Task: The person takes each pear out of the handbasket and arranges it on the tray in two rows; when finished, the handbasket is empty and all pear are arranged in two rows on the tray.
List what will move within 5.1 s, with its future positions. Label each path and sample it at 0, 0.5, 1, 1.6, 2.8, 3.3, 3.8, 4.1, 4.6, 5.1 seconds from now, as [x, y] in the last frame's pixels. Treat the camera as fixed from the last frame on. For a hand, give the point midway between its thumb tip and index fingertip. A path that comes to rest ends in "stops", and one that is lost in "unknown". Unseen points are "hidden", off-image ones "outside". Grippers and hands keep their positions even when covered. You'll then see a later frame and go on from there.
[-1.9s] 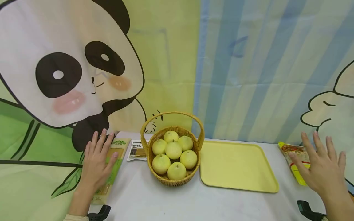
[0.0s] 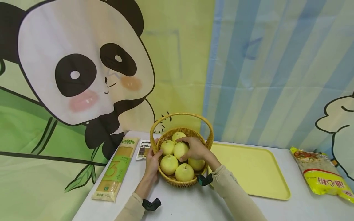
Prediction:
yellow pear: [181, 150] [181, 150] [189, 151] [216, 147] stops
right hand: [176, 151] [176, 151] [184, 150] [213, 145] stops

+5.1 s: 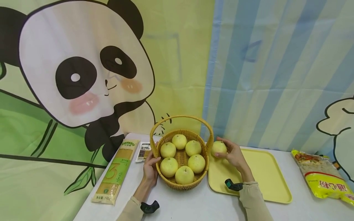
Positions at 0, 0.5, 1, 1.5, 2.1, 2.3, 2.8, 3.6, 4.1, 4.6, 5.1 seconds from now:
yellow pear: [169, 167] [169, 167] [169, 167] [169, 167] [169, 167] [169, 167] [169, 167] [169, 166] [168, 166] [174, 158] [183, 153]
right hand: [215, 146] [215, 146] [219, 139] [223, 136] [183, 152] [173, 153] [164, 154] [161, 166] [163, 169] [167, 158] [176, 152]

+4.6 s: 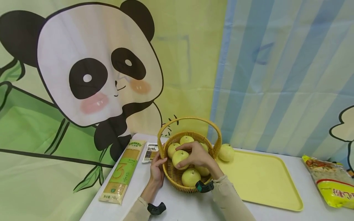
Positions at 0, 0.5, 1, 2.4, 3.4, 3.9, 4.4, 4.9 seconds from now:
yellow pear: [181, 160] [190, 155] [196, 158] [246, 145] [245, 154] stops
right hand: [174, 159] [183, 153] [191, 155] [244, 140] [243, 148] [241, 149] [243, 149] [247, 142]

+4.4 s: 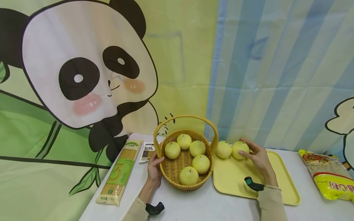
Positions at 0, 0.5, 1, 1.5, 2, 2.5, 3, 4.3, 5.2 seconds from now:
yellow pear: [189, 176] [189, 176] [189, 176] [189, 176] [189, 176] [187, 176] [184, 175] [182, 167] [200, 166]
right hand: [240, 146] [244, 138] [236, 133] [193, 153] [181, 167] [181, 174] [176, 174] [175, 172] [196, 166]

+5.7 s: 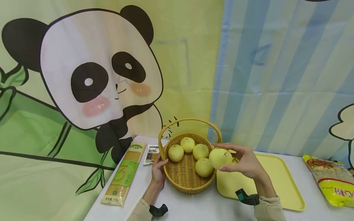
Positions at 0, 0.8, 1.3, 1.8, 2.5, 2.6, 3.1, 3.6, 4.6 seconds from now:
yellow pear: [220, 159] [264, 151] [265, 153] [263, 156] stops
right hand: [219, 158] [264, 148] [266, 149] [264, 152] [262, 153] [262, 153] [261, 153] [264, 149] [220, 149]

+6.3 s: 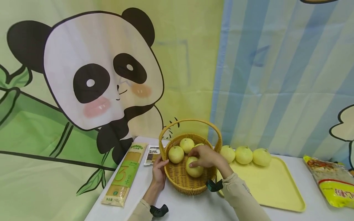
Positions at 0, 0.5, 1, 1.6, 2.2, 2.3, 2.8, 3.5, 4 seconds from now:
yellow pear: [195, 167] [192, 168] [192, 170] [192, 159] [210, 161] [212, 161] [222, 158] [267, 148] [283, 152]
right hand: [188, 162] [182, 166] [183, 169] [186, 156] [207, 157] [209, 157] [221, 154] [267, 142] [286, 145]

